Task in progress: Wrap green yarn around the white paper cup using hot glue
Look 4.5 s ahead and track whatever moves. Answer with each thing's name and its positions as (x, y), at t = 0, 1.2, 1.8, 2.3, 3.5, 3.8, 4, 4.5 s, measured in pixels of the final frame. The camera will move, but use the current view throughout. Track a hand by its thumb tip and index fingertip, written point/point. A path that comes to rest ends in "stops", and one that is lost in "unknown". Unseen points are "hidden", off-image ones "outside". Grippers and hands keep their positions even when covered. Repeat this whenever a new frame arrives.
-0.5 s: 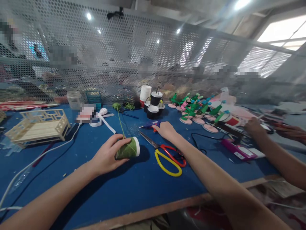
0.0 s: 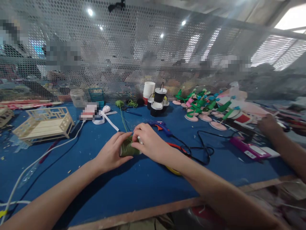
white paper cup wrapped in green yarn: (128, 147) (136, 150) (137, 151) (134, 144) (134, 152) stops
green yarn strand: (124, 123) (134, 122) (135, 124) (133, 122) (130, 129) (128, 130) (127, 130) (130, 128)
left hand: (132, 154)/(134, 135) (136, 160)/(137, 140) (137, 160)/(139, 142) (133, 153)/(135, 137) (138, 159)/(135, 143) (138, 161)/(134, 145) (139, 160)/(132, 144) (138, 161)/(138, 142)
right hand: (132, 145)/(135, 145) (139, 132)/(138, 130) (139, 135)/(138, 132) (144, 126)/(144, 135) (133, 137)/(132, 137) (130, 138)/(131, 139) (128, 133)/(130, 134) (133, 133)/(133, 135)

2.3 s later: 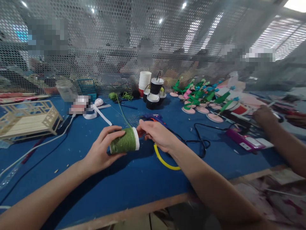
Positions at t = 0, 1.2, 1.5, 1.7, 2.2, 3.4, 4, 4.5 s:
white paper cup wrapped in green yarn: (125, 141) (126, 149) (127, 150) (127, 149) (127, 150) (118, 142) (116, 136) (117, 136)
blue hot glue gun: (156, 119) (156, 119) (156, 119) (156, 119) (156, 119) (150, 112) (152, 127) (150, 129)
green yarn strand: (124, 116) (120, 124) (119, 126) (118, 126) (121, 124) (117, 109) stops
left hand: (125, 150)/(126, 134) (129, 157)/(127, 140) (130, 159)/(127, 142) (131, 158)/(124, 141) (130, 158)/(130, 139) (119, 151)/(122, 133) (119, 143)/(121, 128) (120, 141)/(120, 128)
right hand: (137, 121)/(136, 131) (124, 134)/(124, 133) (121, 135)/(123, 136) (119, 129)/(121, 130) (125, 128)/(126, 131) (145, 121)/(145, 128) (147, 134)/(156, 142) (146, 136)/(158, 141)

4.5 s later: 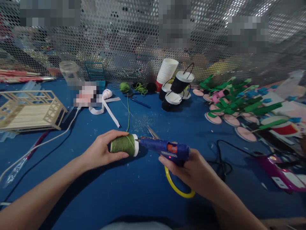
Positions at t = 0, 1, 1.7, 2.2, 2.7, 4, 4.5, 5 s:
white paper cup wrapped in green yarn: (124, 145) (124, 145) (125, 149) (126, 152) (127, 153) (125, 148) (125, 148) (128, 151)
blue hot glue gun: (167, 149) (168, 156) (168, 151) (168, 150) (168, 150) (170, 159) (173, 157) (171, 150)
left hand: (127, 153)/(129, 135) (128, 152)/(128, 135) (127, 158)/(132, 139) (126, 161)/(133, 144) (125, 163)/(134, 148) (127, 157)/(130, 138) (127, 158)/(130, 139) (127, 161)/(134, 148)
right hand: (161, 158)/(174, 168) (164, 163)/(170, 170) (165, 159)/(173, 168) (164, 158)/(174, 166) (164, 158)/(174, 168) (166, 167)/(171, 174) (167, 164)/(171, 171) (166, 159)/(176, 169)

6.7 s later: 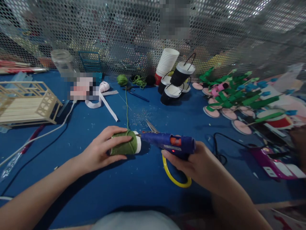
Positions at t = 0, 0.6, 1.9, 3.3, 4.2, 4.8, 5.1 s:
white paper cup wrapped in green yarn: (126, 143) (126, 144) (123, 139) (134, 150) (133, 150) (132, 152) (133, 153)
blue hot glue gun: (171, 142) (169, 141) (173, 146) (178, 122) stops
green yarn strand: (127, 110) (127, 110) (127, 110) (135, 124) (144, 120) (149, 117) (147, 118)
left hand: (126, 155)/(131, 138) (125, 155)/(133, 143) (126, 150)/(127, 130) (132, 162)/(140, 146) (135, 163)/(137, 136) (135, 162)/(133, 139) (134, 166)/(134, 140)
right hand: (164, 150)/(174, 161) (164, 150)/(177, 161) (165, 156)/(167, 160) (137, 128)/(136, 132) (142, 123)/(142, 128) (149, 116)/(148, 121) (145, 120)/(145, 123)

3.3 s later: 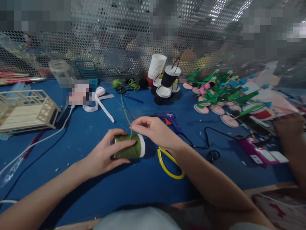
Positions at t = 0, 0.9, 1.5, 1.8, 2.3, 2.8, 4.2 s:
green yarn strand: (129, 123) (136, 118) (141, 116) (139, 117) (135, 120) (133, 122) (132, 126)
left hand: (128, 158)/(135, 142) (131, 159)/(131, 133) (131, 157)/(129, 138) (131, 161)/(130, 138) (129, 163)/(131, 138) (130, 162)/(131, 139) (128, 163)/(132, 143)
right hand: (131, 126)/(131, 130) (136, 122)/(136, 126) (141, 115)/(142, 120) (138, 119)/(139, 122) (136, 124)/(137, 129) (134, 128)/(136, 132) (133, 130)/(136, 134)

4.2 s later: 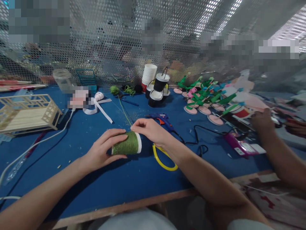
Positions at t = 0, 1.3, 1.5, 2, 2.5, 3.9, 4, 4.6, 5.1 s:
white paper cup wrapped in green yarn: (127, 144) (127, 147) (127, 148) (126, 146) (123, 143) (121, 140) stops
blue hot glue gun: (163, 119) (163, 119) (163, 119) (161, 119) (158, 115) (157, 138) (157, 138) (159, 136) (160, 136)
green yarn strand: (129, 121) (123, 125) (121, 123) (116, 116) stops
left hand: (126, 155)/(129, 137) (130, 155)/(128, 138) (129, 155)/(126, 138) (128, 154)/(129, 134) (126, 150)/(126, 133) (124, 145)/(123, 130) (124, 145)/(123, 131) (123, 147)/(126, 132) (123, 148)/(127, 134)
right hand: (130, 127)/(133, 130) (123, 112)/(117, 126) (119, 115)/(122, 126) (164, 124)/(165, 123) (154, 124)/(156, 124) (154, 143)/(152, 145) (153, 143)/(153, 146) (154, 142)/(157, 147) (154, 142)/(161, 148)

